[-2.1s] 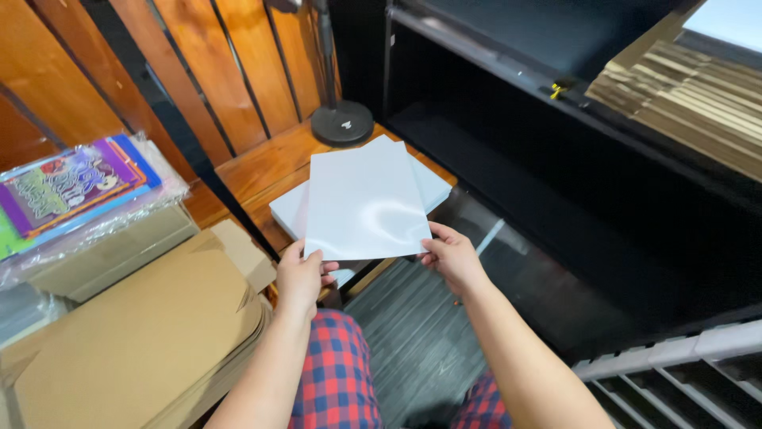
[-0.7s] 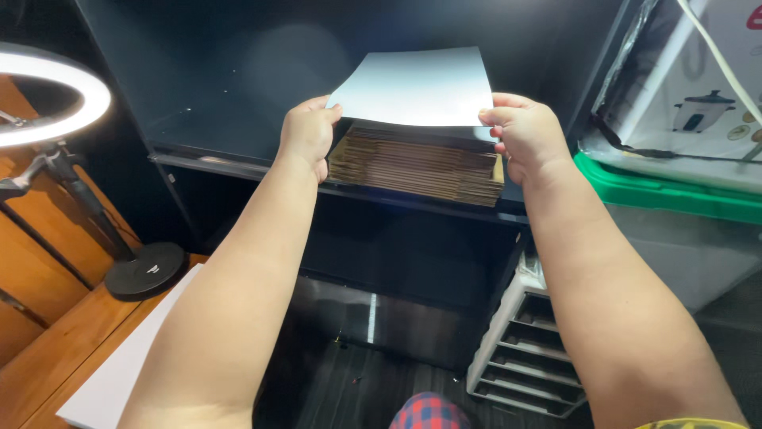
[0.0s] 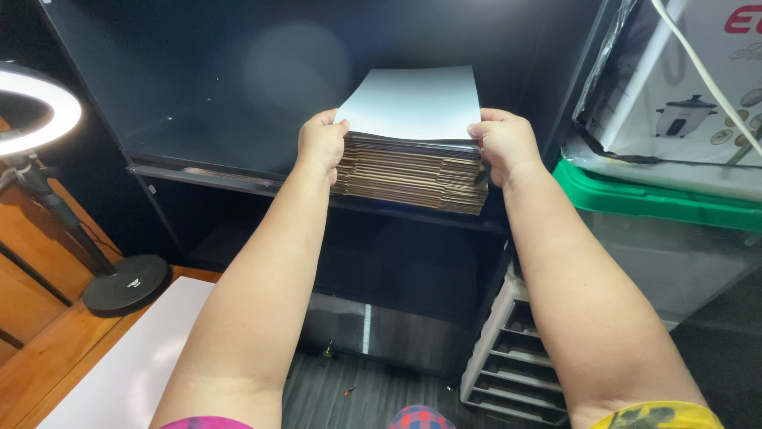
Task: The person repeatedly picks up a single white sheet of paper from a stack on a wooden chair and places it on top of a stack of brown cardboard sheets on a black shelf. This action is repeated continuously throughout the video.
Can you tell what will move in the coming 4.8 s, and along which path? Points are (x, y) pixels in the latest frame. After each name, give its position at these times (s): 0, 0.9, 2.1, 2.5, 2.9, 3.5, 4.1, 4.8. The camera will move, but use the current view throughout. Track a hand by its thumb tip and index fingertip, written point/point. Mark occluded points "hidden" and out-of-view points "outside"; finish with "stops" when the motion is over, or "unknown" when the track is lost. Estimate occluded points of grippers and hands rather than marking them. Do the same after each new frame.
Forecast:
left hand: (351, 120)/(347, 114) (350, 129)/(342, 124) (344, 129)/(336, 126) (344, 131)/(339, 109) (351, 138)/(354, 131) (258, 306)/(248, 286) outside outside
right hand: (461, 134)/(464, 116) (468, 137)/(471, 129) (471, 140)/(471, 140) (466, 138)/(472, 131) (468, 144)/(468, 140) (408, 235)/(407, 231) (251, 371)/(243, 371) outside/(177, 415)

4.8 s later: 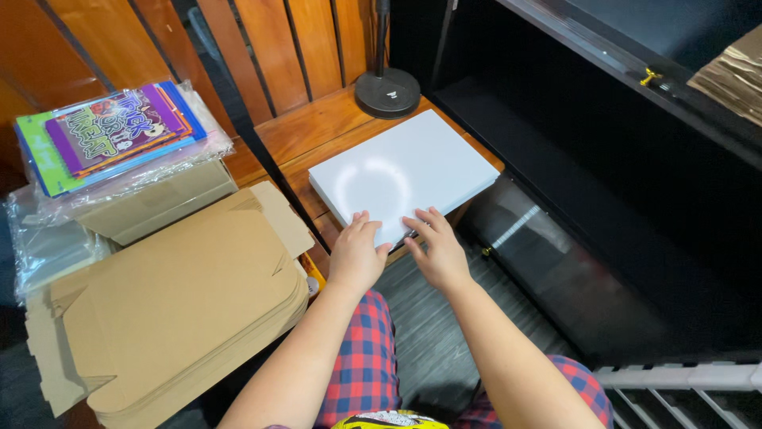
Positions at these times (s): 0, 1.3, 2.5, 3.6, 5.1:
left hand: (389, 248)/(377, 225) (338, 185)/(327, 167) (335, 163)/(324, 151) (351, 235)/(337, 227) (366, 241)/(352, 236)
right hand: (407, 241)/(405, 221) (407, 255)/(406, 223) (429, 228)/(441, 218) (456, 224)/(455, 218) (461, 235)/(459, 229)

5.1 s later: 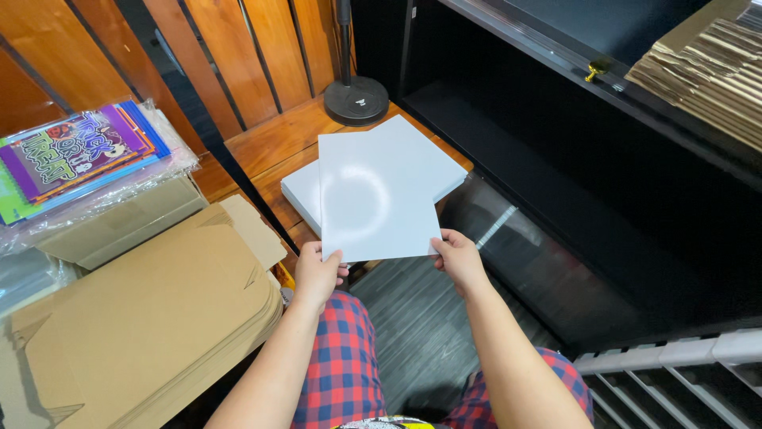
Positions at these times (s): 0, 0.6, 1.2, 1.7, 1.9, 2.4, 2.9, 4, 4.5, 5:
glossy white paper sheet: (374, 197) (375, 195) (388, 162) (524, 14) outside outside outside outside stops
left hand: (340, 252)/(327, 248) (334, 246)/(322, 240) (330, 210)/(323, 198) (451, 59)/(446, 28) outside outside outside outside outside outside
right hand: (434, 240)/(433, 233) (436, 237)/(434, 226) (463, 203)/(460, 185) (697, 88)/(697, 56) outside outside outside outside outside outside

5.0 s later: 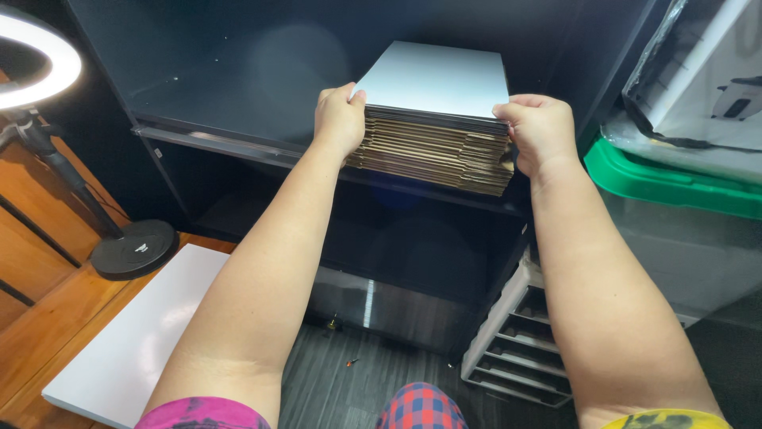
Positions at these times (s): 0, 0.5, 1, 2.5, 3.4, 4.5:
glossy white paper sheet: (137, 334) (137, 334) (137, 334) (137, 334) (137, 334) (74, 373)
left hand: (361, 96)/(353, 91) (374, 125)/(382, 95) (396, 156)/(384, 97) (186, 415)/(166, 392) (186, 420)/(164, 393) (87, 389)/(36, 401)
right hand: (492, 113)/(499, 101) (482, 128)/(482, 109) (460, 153)/(470, 110) (280, 321)/(269, 306) (199, 391)/(190, 366) (194, 404)/(188, 367)

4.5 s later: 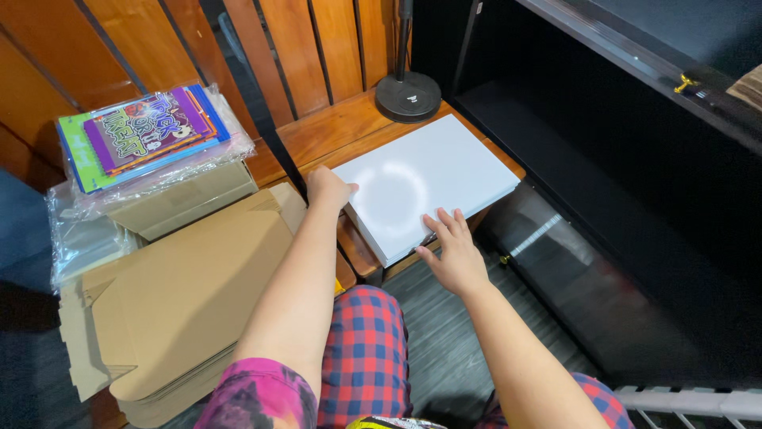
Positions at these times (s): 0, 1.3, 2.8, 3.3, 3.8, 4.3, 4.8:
glossy white paper sheet: (425, 182) (428, 182) (427, 197) (426, 198) (429, 194) (518, 106) outside
left hand: (358, 191)/(329, 178) (359, 183)/(342, 171) (379, 239)/(360, 229) (378, 239)/(361, 227) (377, 233)/(363, 215) (420, 148)/(410, 116) outside
right hand: (418, 251)/(424, 220) (438, 235)/(467, 224) (473, 244)/(480, 231) (476, 251)/(482, 237) (485, 245)/(488, 229) (593, 179)/(601, 150) outside

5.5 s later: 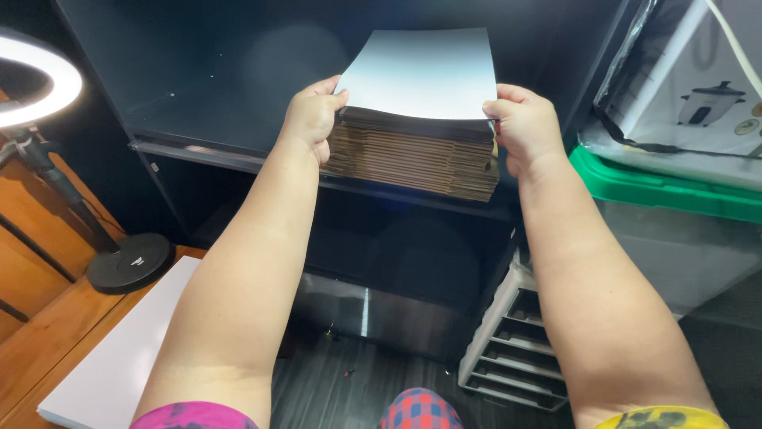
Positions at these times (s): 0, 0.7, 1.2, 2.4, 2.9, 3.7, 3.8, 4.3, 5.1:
glossy white paper sheet: (423, 74) (422, 87) (422, 90) (426, 92) (426, 101) (426, 101) (426, 101) (426, 101) hidden
left hand: (348, 93)/(344, 77) (348, 101)/(342, 92) (360, 102)/(344, 99) (364, 106)/(344, 101) (319, 168)/(308, 157) (172, 413)/(156, 401) (172, 415)/(154, 404) (171, 418)/(153, 406) (153, 418)/(150, 411)
right hand: (484, 114)/(474, 97) (473, 117)/(474, 98) (480, 121)/(480, 106) (487, 131)/(485, 122) (502, 145)/(511, 128) (297, 314)/(291, 309) (278, 335)/(270, 329) (192, 405)/(185, 383) (194, 418)/(183, 387)

